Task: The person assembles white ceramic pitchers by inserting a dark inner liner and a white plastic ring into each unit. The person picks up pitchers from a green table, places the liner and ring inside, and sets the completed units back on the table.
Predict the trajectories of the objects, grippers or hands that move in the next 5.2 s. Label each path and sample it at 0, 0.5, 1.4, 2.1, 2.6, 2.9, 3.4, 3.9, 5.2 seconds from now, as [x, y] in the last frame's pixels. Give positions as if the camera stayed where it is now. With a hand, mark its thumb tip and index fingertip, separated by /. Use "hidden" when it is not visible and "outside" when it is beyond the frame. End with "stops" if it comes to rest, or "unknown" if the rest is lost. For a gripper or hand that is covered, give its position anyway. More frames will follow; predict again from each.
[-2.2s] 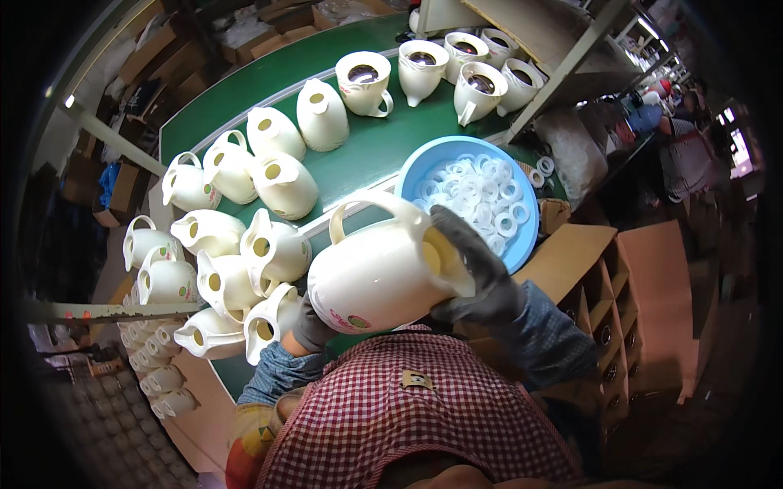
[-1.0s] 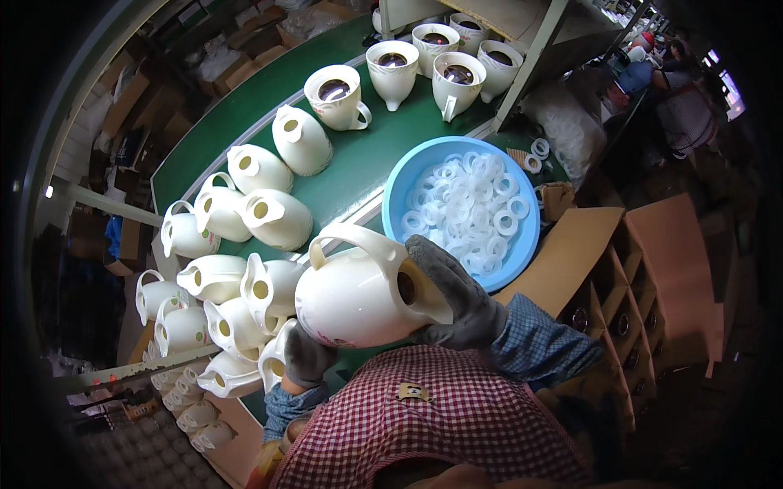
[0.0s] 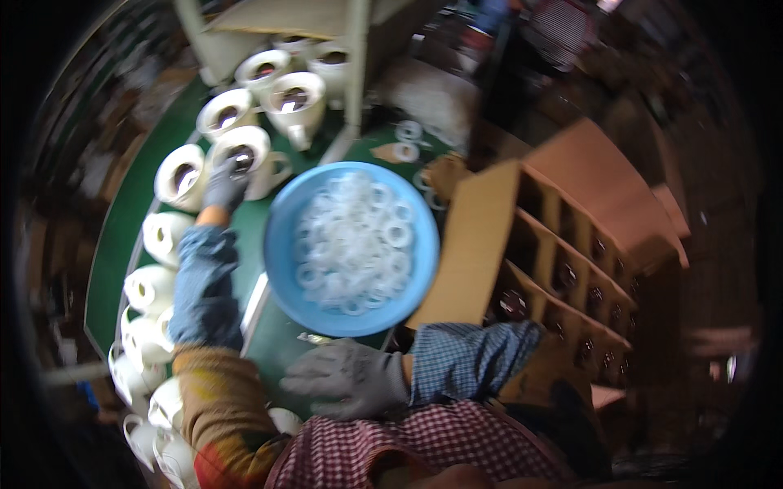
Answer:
white floral pitcher: [169, 238] [169, 238] [169, 238] [169, 238] [169, 238] [169, 238] [175, 237] [203, 222] [291, 410]
shiny glass liner: hidden hidden [313, 382] [278, 383] [268, 387] [247, 375] [232, 372] [236, 369] [299, 395]
white plastic ring: hidden hidden hidden [286, 355] [272, 355] [254, 333] [231, 346] [236, 335] hidden
left hand: [242, 174]/[244, 159] [279, 318]/[280, 298] [284, 407]/[303, 366] [265, 395]/[274, 358] [250, 396]/[262, 356] [235, 398]/[237, 358] [221, 407]/[226, 363] [227, 402]/[233, 362] [315, 402]/[293, 371]
right hand: [321, 413]/[290, 387] [552, 272]/[555, 248] [355, 250]/[367, 231] [309, 358]/[285, 346] [318, 400]/[273, 349] [285, 377]/[240, 322] [187, 256]/[170, 214] [229, 182]/[219, 169] [354, 409]/[328, 401]

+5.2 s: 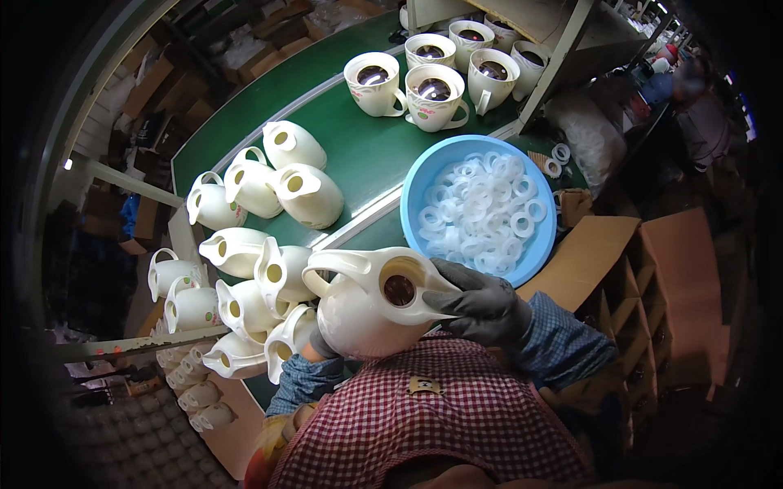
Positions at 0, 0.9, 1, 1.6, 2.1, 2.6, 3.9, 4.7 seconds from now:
white floral pitcher: [373, 303] [357, 234] [321, 160] [324, 112] [338, 104] stops
shiny glass liner: [398, 290] [387, 227] [372, 200] [323, 107] [335, 96] stops
shiny glass liner: hidden hidden hidden hidden hidden hidden [346, 292] [375, 293]
left hand: [391, 313]/[391, 276] [319, 267]/[318, 241] [296, 204]/[294, 184] [317, 134]/[328, 114] [338, 138]/[346, 121] [420, 283]/[432, 260] [295, 312]/[331, 281] [330, 308]/[361, 282]
right hand: [442, 327]/[428, 305] [464, 283]/[465, 238] [462, 280]/[456, 245] [430, 295]/[420, 270] [601, 276]/[605, 261] [617, 357]/[621, 354] [434, 235]/[443, 225] [489, 218]/[493, 218]

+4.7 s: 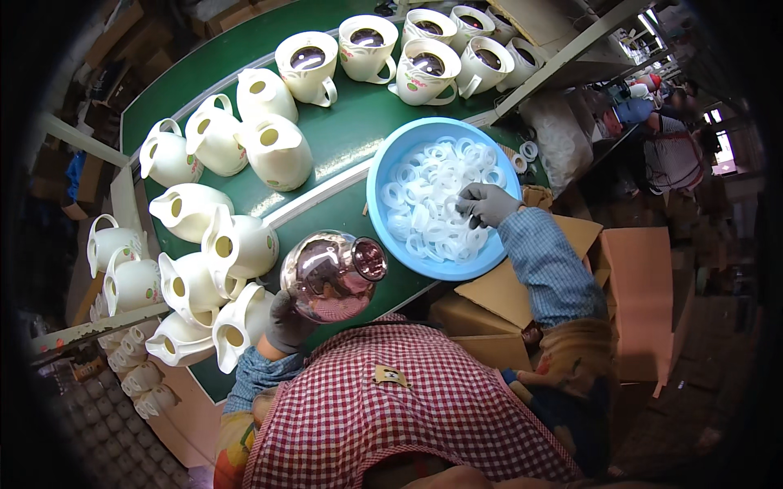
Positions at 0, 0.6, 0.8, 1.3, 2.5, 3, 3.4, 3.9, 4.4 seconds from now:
white floral pitcher: [276, 152] [276, 152] [276, 152] [276, 152] [395, 136] [337, 283] [332, 292] [331, 283] [335, 265]
shiny glass liner: [332, 276] [345, 287] [346, 291] [333, 284] [261, 262] [374, 276] [369, 279] [356, 286] [366, 256]
white plastic ring: [464, 208] [386, 276] [378, 273] [360, 250] [289, 217] hidden hidden hidden hidden
left hand: [283, 291]/[315, 262] [306, 290]/[339, 266] [304, 289]/[349, 261] [299, 282]/[330, 262] [230, 285]/[252, 247] [357, 293]/[355, 246] [361, 299]/[360, 252] [333, 308]/[320, 257] [256, 290]/[289, 259]
right hand: [456, 206]/[457, 206] [395, 259]/[382, 237] [394, 261]/[381, 245] [364, 285]/[342, 236] [498, 130]/[484, 117] [430, 293]/[422, 284] [421, 303]/[407, 289] [408, 310]/[398, 298] [407, 296]/[401, 277]

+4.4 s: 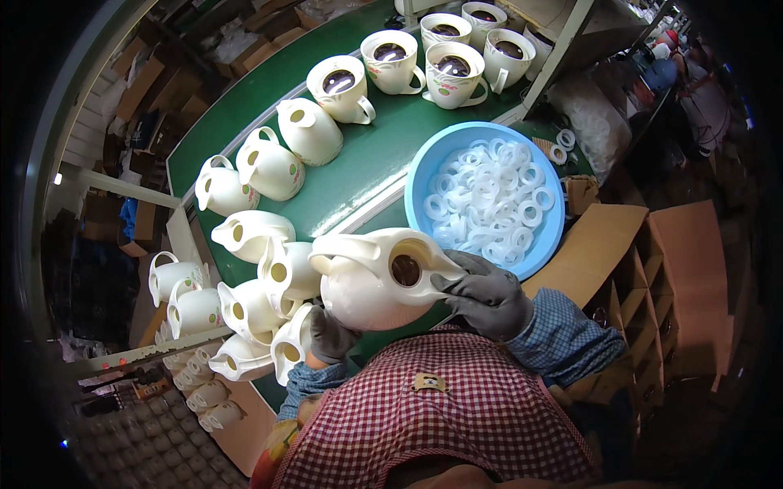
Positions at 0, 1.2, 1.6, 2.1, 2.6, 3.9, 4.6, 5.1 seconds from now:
white floral pitcher: [379, 280] [394, 81] [399, 103] [415, 96] stops
shiny glass liner: [405, 269] [397, 80] [401, 99] [413, 90] stops
shiny glass liner: hidden hidden hidden hidden hidden [360, 271] [389, 277] [348, 249]
white plastic ring: hidden hidden hidden hidden hidden hidden [411, 251] [373, 224]
left hand: [310, 308]/[340, 278] [393, 116]/[394, 106] [399, 128]/[402, 122] [386, 165]/[397, 145] [410, 276]/[420, 255] [316, 292]/[348, 260] [352, 276]/[389, 253] [308, 262]/[349, 227]
right hand: [446, 304]/[439, 286] [441, 297]/[430, 274] [433, 312]/[419, 287] [600, 289]/[595, 265] [656, 317]/[660, 312] [476, 211]/[489, 207] [428, 283]/[420, 263] [384, 270]/[359, 197]

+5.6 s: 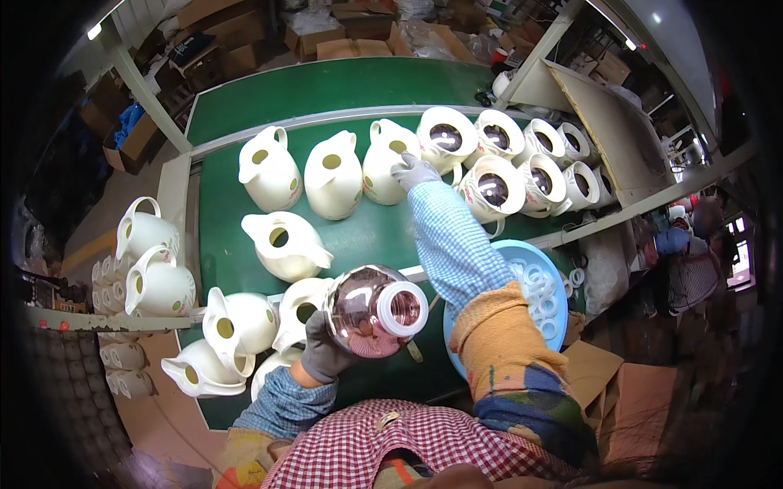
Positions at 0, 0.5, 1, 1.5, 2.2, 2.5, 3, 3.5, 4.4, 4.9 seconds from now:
white floral pitcher: [389, 161] [342, 183] [553, 262] [430, 382] [425, 396] [428, 386] [395, 186] [359, 147] [372, 148] [372, 148]
white floral pitcher: [333, 177] [281, 194] [304, 190] stops
shiny glass liner: [371, 312] [377, 310] [396, 315] [463, 386] [467, 401] [469, 391] [376, 174] [362, 141] [375, 142] [375, 142]
white plastic ring: [403, 308] [412, 312] [429, 295] hidden hidden hidden hidden hidden hidden hidden
left hand: [315, 312]/[364, 281] [324, 314]/[372, 286] [346, 309]/[389, 285] [431, 389]/[443, 352] [432, 399]/[443, 356] [403, 399]/[404, 350] [369, 220]/[368, 197] [357, 168]/[355, 157] [406, 149]/[422, 144] [424, 220]/[449, 201]
right hand: [389, 173]/[403, 154] [356, 184]/[361, 173] [619, 291]/[618, 275] [489, 416]/[482, 406] [486, 429]/[483, 413] [483, 423]/[481, 403] [492, 385]/[492, 354] [470, 403]/[465, 378] [463, 409]/[458, 384] [477, 422]/[474, 393]

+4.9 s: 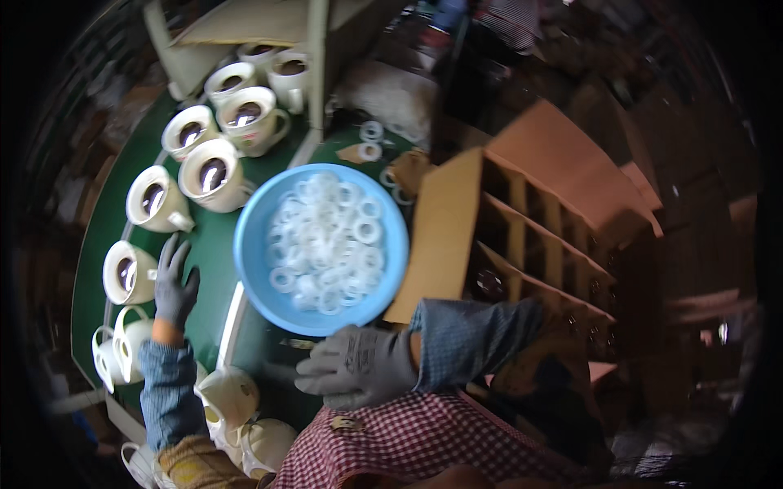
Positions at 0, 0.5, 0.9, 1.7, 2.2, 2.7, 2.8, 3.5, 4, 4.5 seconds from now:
white floral pitcher: [228, 395] [228, 395] [228, 395] [228, 395] [228, 395] [228, 395] [228, 395] [228, 395] [222, 385] [268, 337]
shiny glass liner: [487, 285] [475, 295] [504, 290] [260, 385] [273, 377] [284, 394] [283, 400] [276, 421] [225, 458] [248, 403]
white plastic ring: hidden hidden hidden hidden [347, 245] [290, 376] [291, 382] [256, 419] [200, 450] hidden
left hand: [189, 276]/[183, 246] [281, 364]/[278, 336] [342, 400]/[334, 372] [237, 432]/[243, 389] [249, 417]/[255, 385] [269, 426]/[277, 385] [260, 436]/[272, 383] [257, 446]/[264, 406] outside/[210, 464] [231, 438]/[233, 408]
right hand: [334, 394]/[309, 372] [481, 300]/[476, 261] [525, 295]/[518, 262] [343, 260]/[347, 238] [335, 249]/[340, 248] [272, 362]/[265, 351] [277, 373]/[258, 343] [286, 436]/[221, 402] [247, 391]/[218, 372] [320, 298]/[286, 266]

